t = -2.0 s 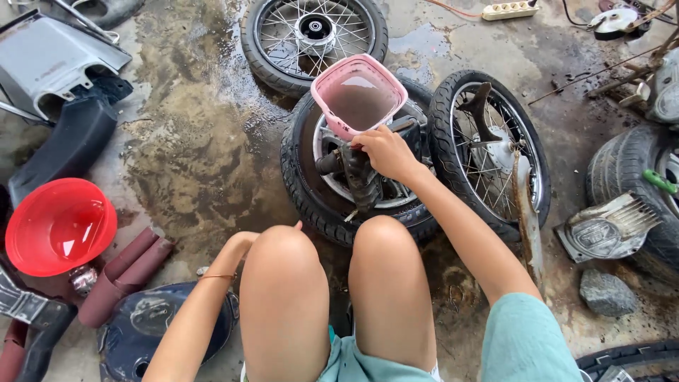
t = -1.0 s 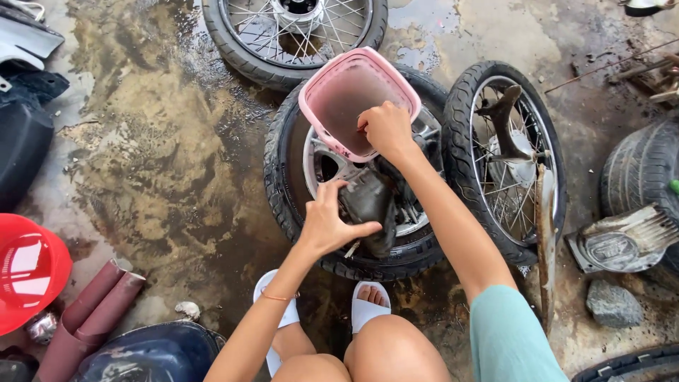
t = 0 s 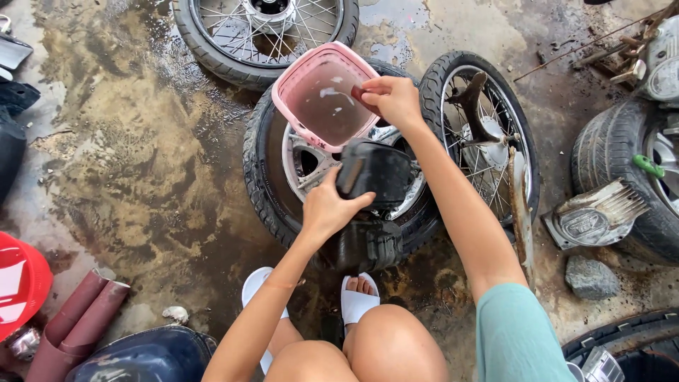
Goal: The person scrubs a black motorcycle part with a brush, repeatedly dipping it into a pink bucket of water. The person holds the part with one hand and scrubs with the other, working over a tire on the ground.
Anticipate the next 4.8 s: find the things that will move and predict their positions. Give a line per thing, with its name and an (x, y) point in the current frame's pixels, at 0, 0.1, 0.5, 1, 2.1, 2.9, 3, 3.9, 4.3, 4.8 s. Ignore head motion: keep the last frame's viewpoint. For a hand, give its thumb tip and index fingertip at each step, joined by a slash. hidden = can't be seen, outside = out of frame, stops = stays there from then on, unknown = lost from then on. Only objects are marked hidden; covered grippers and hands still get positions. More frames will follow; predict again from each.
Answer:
black plastic motorcycle airbox: (368, 204) (355, 212) (261, 194) (272, 182) (288, 175) (281, 171) (279, 171) (289, 191) (293, 180) (294, 180)
small dark red scrubbing pad: (359, 94) (364, 88) (344, 107) (315, 180) (312, 198) (281, 194) (285, 208) (323, 221) (338, 210) (322, 197)
left hand: (379, 197)/(346, 173) (356, 206)/(321, 180) (254, 200)/(214, 194) (274, 186)/(231, 195) (282, 172)/(242, 176) (254, 172)/(231, 179) (249, 174)/(229, 183) (269, 189)/(239, 203) (285, 180)/(239, 175) (290, 179)/(242, 175)
right hand: (364, 99)/(363, 86) (368, 92)/(368, 81) (350, 109)/(346, 101) (331, 180)/(314, 179) (330, 199)/(311, 196) (292, 196)/(286, 194) (297, 210)/(292, 211) (341, 230)/(329, 221) (354, 218)/(342, 213) (340, 199)/(325, 199)

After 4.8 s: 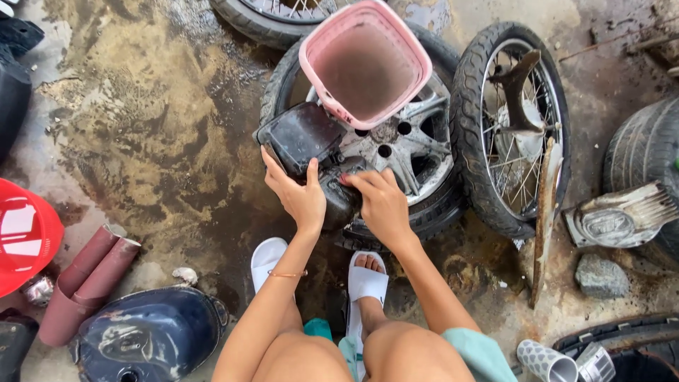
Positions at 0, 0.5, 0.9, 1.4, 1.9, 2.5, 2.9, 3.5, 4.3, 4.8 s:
small dark red scrubbing pad: (345, 179) (334, 181) (335, 184) (351, 196) (338, 179) (354, 200) (351, 195) (347, 191) (343, 188) (352, 197)
right hand: (364, 184)/(348, 182) (348, 186)/(338, 181) (343, 189)/(341, 185) (357, 200)/(356, 198) (342, 178)/(339, 176) (358, 196)/(355, 193) (356, 193)/(354, 189) (350, 185)/(347, 182) (346, 186)/(346, 185) (355, 197)/(355, 196)

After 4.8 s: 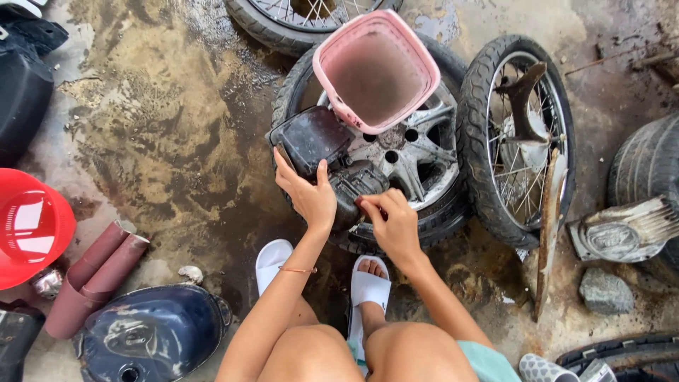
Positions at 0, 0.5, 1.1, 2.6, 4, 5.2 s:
small dark red scrubbing pad: (360, 202) (360, 200) (349, 188) (339, 179) (355, 187) (337, 174)
right hand: (362, 202)/(362, 201) (362, 199)/(361, 196) (351, 186)/(352, 186) (345, 180)/(343, 179) (357, 187)/(358, 189) (340, 174)/(343, 176)

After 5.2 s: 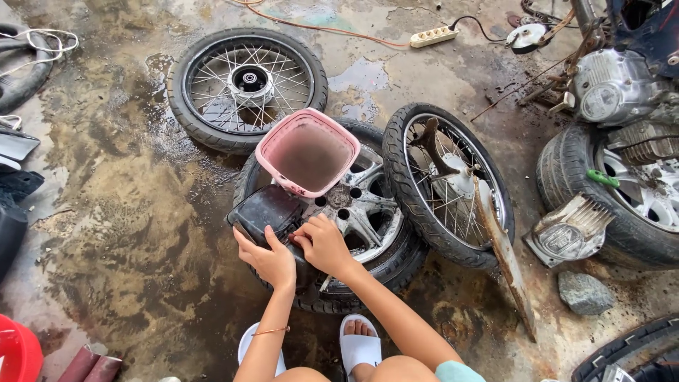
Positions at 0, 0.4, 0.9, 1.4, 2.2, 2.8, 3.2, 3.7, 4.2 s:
small dark red scrubbing pad: (292, 238) (306, 244) (308, 248) (308, 246) (301, 245) (296, 244) (299, 245) (300, 244) (306, 246)
right hand: (295, 237)/(298, 238) (308, 244)/(311, 245) (311, 247)/(312, 248) (311, 247)/(312, 247) (305, 245)/(305, 245) (301, 244)/(298, 244) (302, 245)/(301, 243) (304, 245)/(303, 244) (308, 248)/(309, 248)

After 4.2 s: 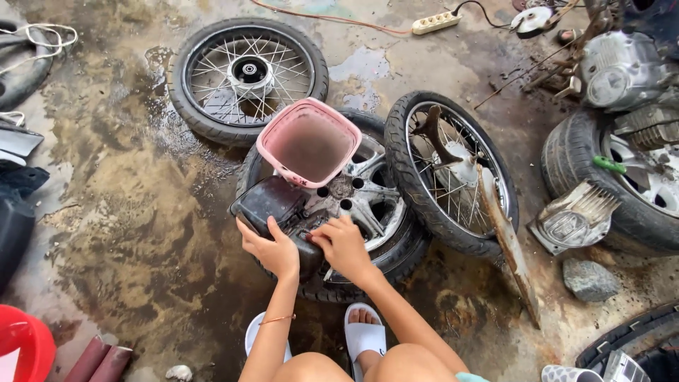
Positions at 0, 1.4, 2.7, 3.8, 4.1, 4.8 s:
right hand: (312, 237)/(313, 237) (308, 235)/(309, 235) (318, 242)/(318, 238) (302, 232)/(299, 229) (321, 246)/(318, 241) (310, 238)/(306, 234)

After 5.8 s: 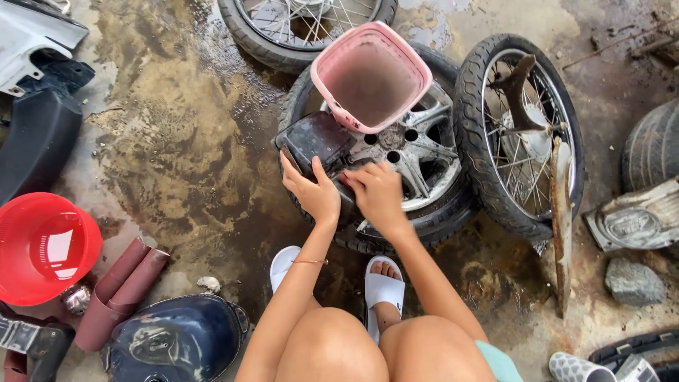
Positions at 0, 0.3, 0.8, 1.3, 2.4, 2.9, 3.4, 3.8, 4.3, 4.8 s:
small dark red scrubbing pad: (344, 177) (357, 190) (343, 179) (354, 189) (351, 193) (346, 184) (343, 169) (343, 169) (349, 183) (355, 188)
right hand: (346, 180)/(345, 177) (360, 188)/(357, 182) (347, 182)/(344, 175) (359, 190)/(356, 186) (358, 197)/(353, 194) (351, 186)/(348, 182) (351, 169)/(345, 167) (348, 169)/(345, 167) (357, 186)/(351, 182) (359, 190)/(359, 188)

